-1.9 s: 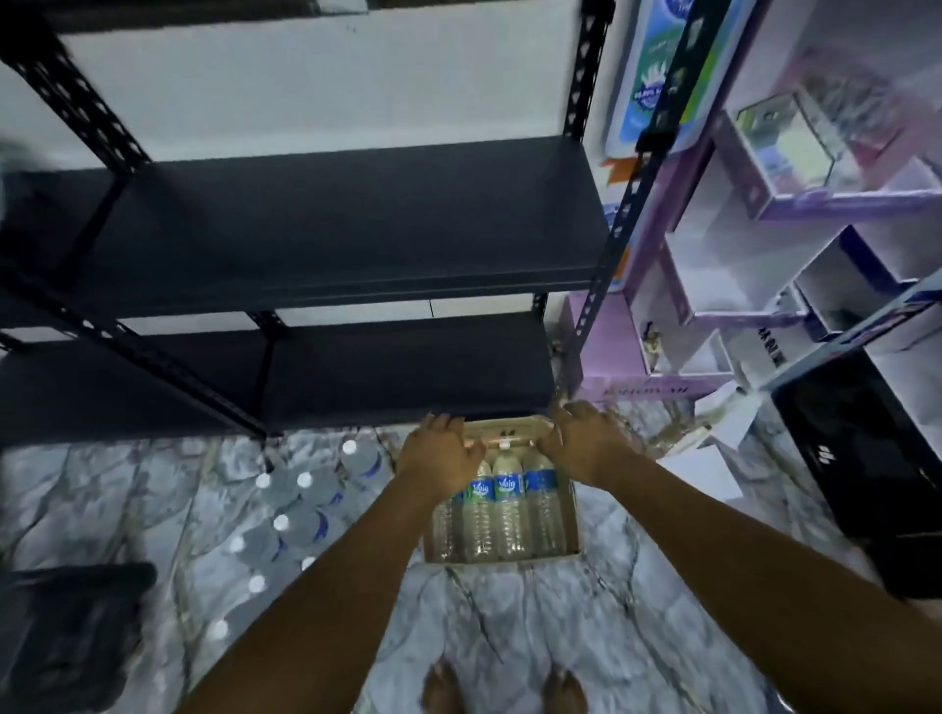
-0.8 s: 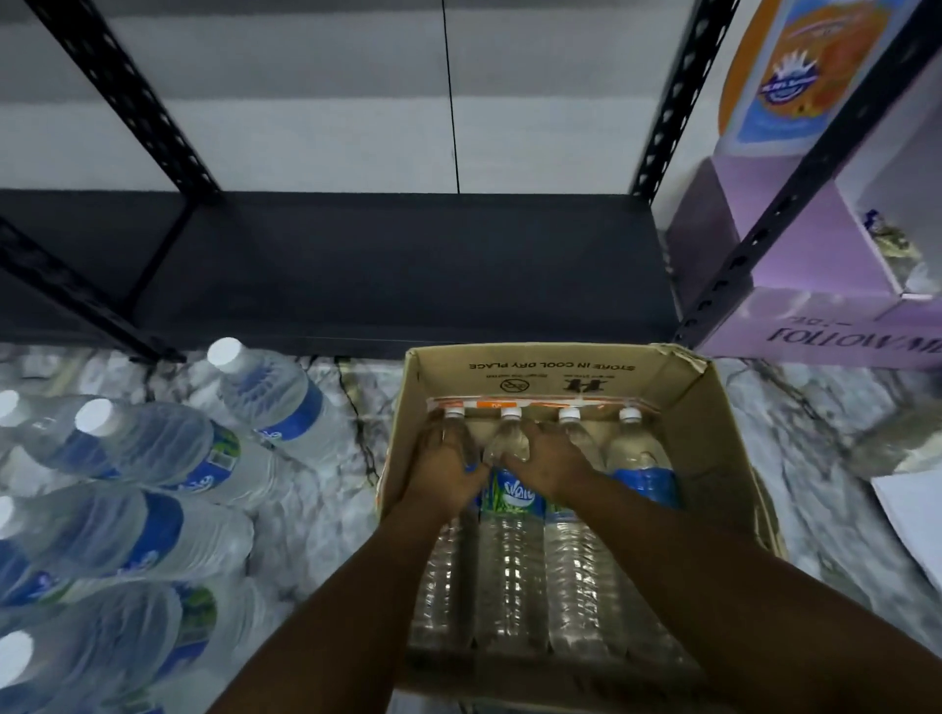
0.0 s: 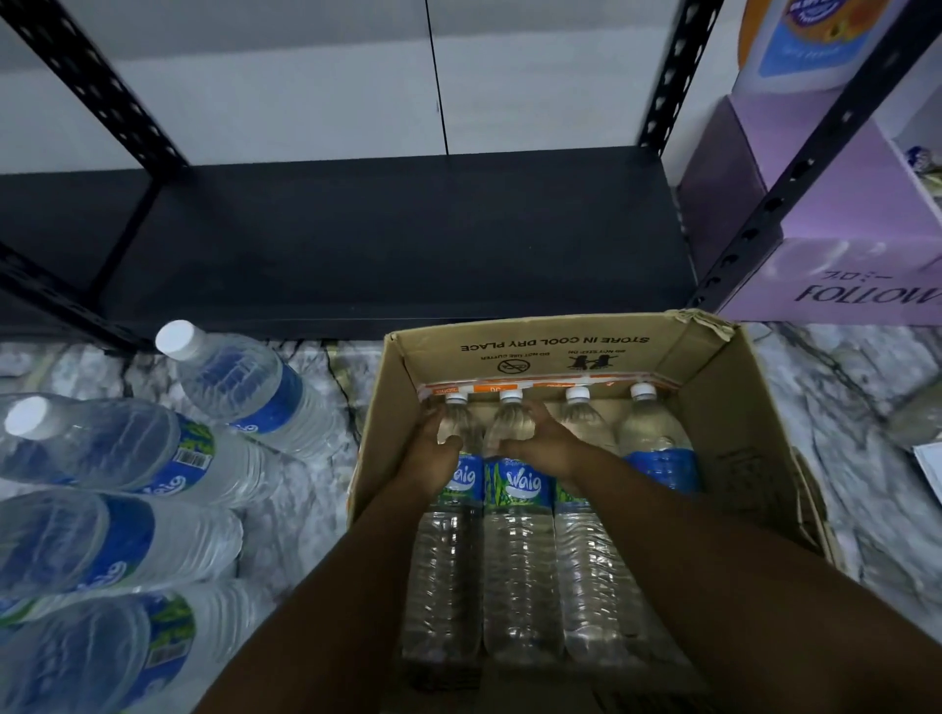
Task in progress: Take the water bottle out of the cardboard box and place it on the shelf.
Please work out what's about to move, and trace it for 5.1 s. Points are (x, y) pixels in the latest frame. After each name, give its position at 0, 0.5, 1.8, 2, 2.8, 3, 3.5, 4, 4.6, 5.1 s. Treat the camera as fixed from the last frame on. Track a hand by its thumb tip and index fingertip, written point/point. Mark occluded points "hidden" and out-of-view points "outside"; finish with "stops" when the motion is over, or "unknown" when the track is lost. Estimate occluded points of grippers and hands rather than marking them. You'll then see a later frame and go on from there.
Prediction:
clear water bottle with blue label: (446, 527) (447, 529) (476, 551) (494, 531) (511, 493) (511, 500) (510, 514) (511, 522) (511, 523) (507, 533)
clear water bottle with blue label: (518, 527) (519, 530) (625, 548) (650, 550) (625, 533) (623, 535) (626, 547) (626, 545) (625, 548) (635, 552)
left hand: (453, 437)/(448, 401) (484, 446)/(463, 418) (526, 474)/(504, 411) (543, 472)/(519, 400) (542, 466)/(499, 368) (540, 466)/(508, 385) (549, 481)/(498, 384) (556, 496)/(508, 393) (542, 479)/(514, 398) (545, 477)/(501, 388)
right hand: (491, 450)/(519, 405) (490, 458)/(516, 407) (553, 454)/(550, 387) (581, 460)/(581, 397) (570, 470)/(606, 386) (564, 474)/(608, 377) (577, 488)/(602, 393) (570, 484)/(608, 381) (573, 467)/(607, 385) (591, 473)/(635, 390)

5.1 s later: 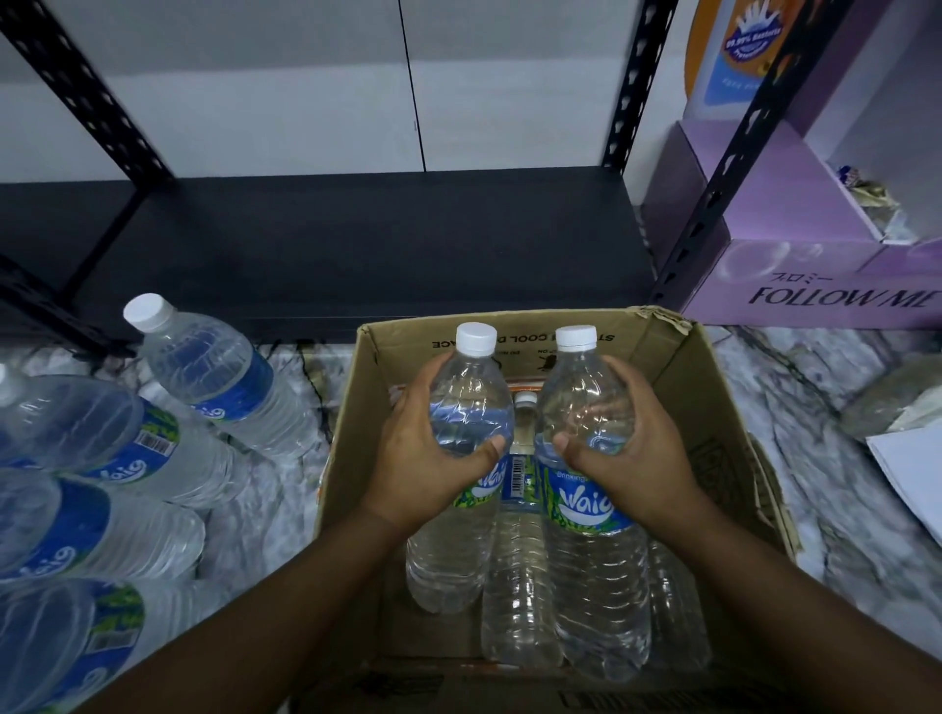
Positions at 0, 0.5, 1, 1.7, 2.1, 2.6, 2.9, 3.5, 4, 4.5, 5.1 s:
clear water bottle with blue label: (461, 474) (441, 460) hidden hidden hidden hidden hidden hidden hidden hidden hidden
clear water bottle with blue label: (590, 505) (615, 459) hidden hidden hidden hidden hidden hidden hidden hidden hidden
left hand: (505, 441)/(463, 354) (499, 406)/(428, 284) unknown
right hand: (552, 442)/(591, 360) (567, 389)/(624, 279) unknown

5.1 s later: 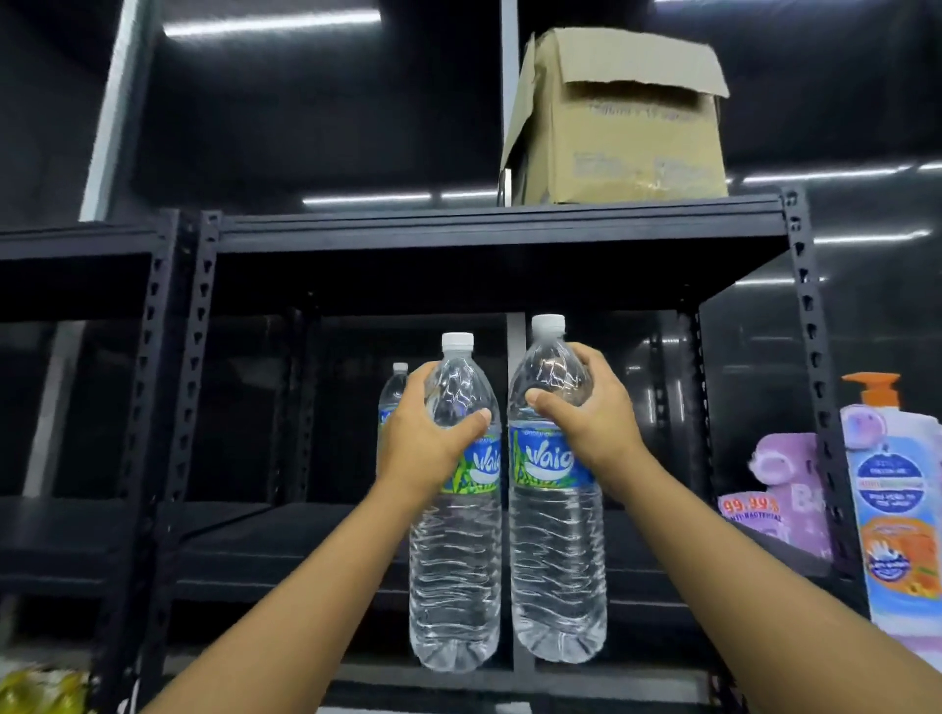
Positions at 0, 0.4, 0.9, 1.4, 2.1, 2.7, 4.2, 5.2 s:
clear water bottle with blue label: (456, 504) (475, 443) (484, 453) (488, 454) (488, 450) (487, 446) (498, 443) (496, 441)
clear water bottle with blue label: (555, 490) (552, 443) (551, 455) (547, 455) (547, 451) (546, 447) (544, 442) (539, 441)
left hand: (492, 415)/(449, 363) (498, 366)/(469, 329) (502, 385)/(480, 363) (506, 384)/(481, 362) (513, 448)/(455, 399) (498, 521)/(453, 466) (504, 505)/(475, 459) (503, 499)/(476, 456)
right hand: (527, 396)/(552, 350) (531, 364)/(553, 329) (533, 388)/(551, 360) (528, 388)/(547, 363) (527, 452)/(576, 400) (548, 513)/(568, 465) (543, 492)/(558, 460) (539, 487)/(553, 457)

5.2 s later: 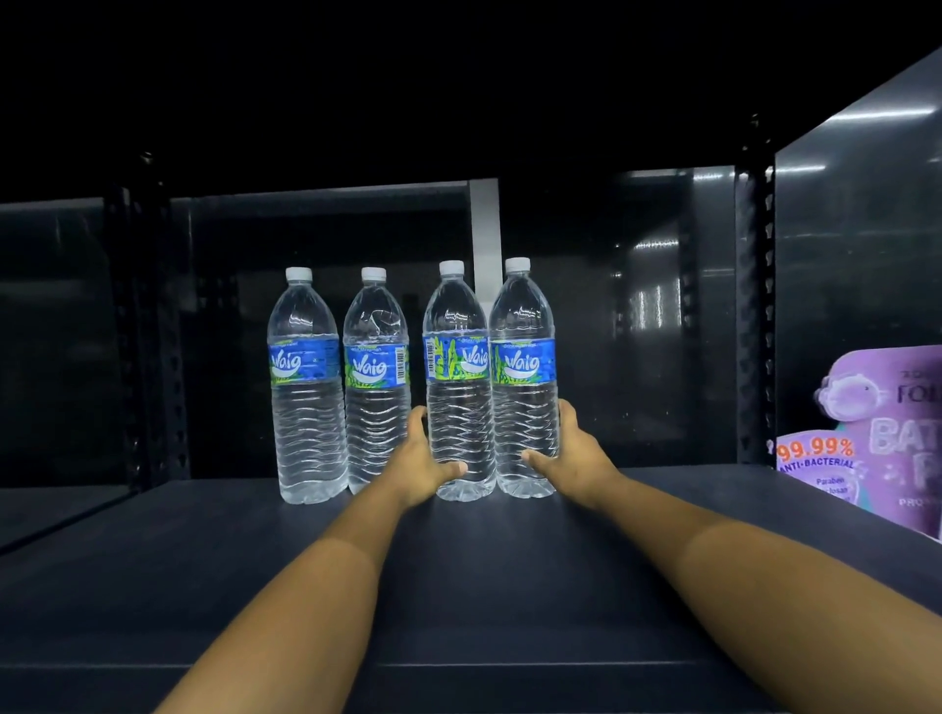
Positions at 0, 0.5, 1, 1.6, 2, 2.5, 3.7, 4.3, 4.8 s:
left hand: (470, 471)/(428, 406) (484, 413)/(419, 373) (470, 412)/(424, 376) (488, 428)/(423, 376) (487, 431)/(427, 377) (483, 437)/(427, 374) (481, 444)/(426, 377) (486, 486)/(433, 417) (495, 511)/(462, 480)
right hand: (524, 452)/(545, 403) (504, 414)/(547, 364) (507, 422)/(546, 363) (515, 426)/(552, 361) (521, 422)/(554, 363) (513, 438)/(548, 367) (517, 443)/(554, 369) (526, 475)/(550, 418) (529, 510)/(553, 480)

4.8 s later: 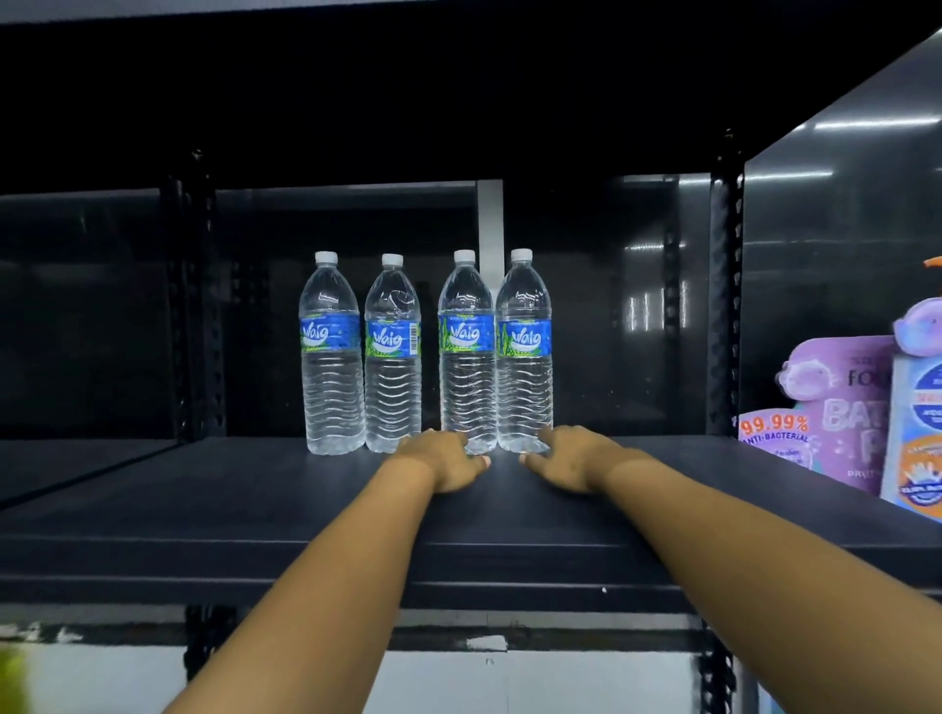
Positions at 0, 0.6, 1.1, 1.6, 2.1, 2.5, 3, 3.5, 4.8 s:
left hand: (490, 454)/(463, 433) (484, 462)/(453, 440) (524, 487)/(479, 452) outside/(594, 612) outside outside outside outside outside
right hand: (518, 455)/(540, 436) (514, 458)/(538, 431) (584, 482)/(603, 444) outside/(793, 614) outside outside outside outside outside

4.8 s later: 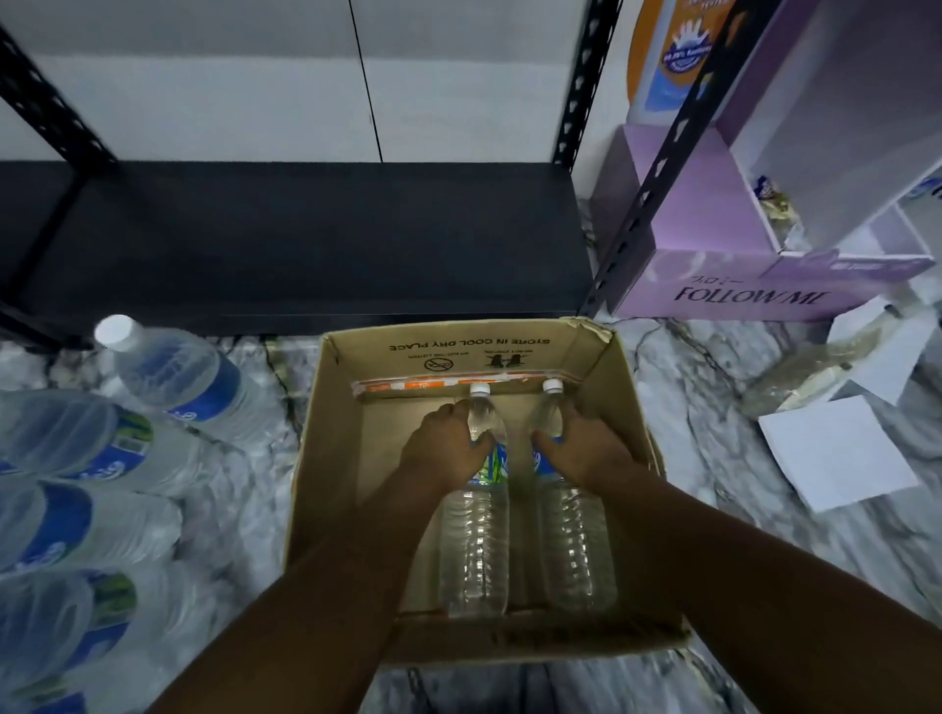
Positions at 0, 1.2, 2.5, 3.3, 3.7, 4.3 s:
clear water bottle with blue label: (477, 504) (456, 504) (447, 488) (453, 493) (456, 466) (471, 436)
clear water bottle with blue label: (568, 501) (554, 502) (525, 512) (519, 511) (539, 467) (539, 450)
left hand: (491, 431)/(467, 400) (494, 469)/(479, 410) (489, 461)/(472, 392) (496, 471)/(491, 402) (488, 450)/(470, 377) (481, 414)/(446, 357)
right hand: (530, 431)/(556, 402) (510, 443)/(535, 402) (514, 437)/(541, 417) (528, 437)/(560, 419) (519, 418)/(553, 369) (516, 421)/(547, 351)

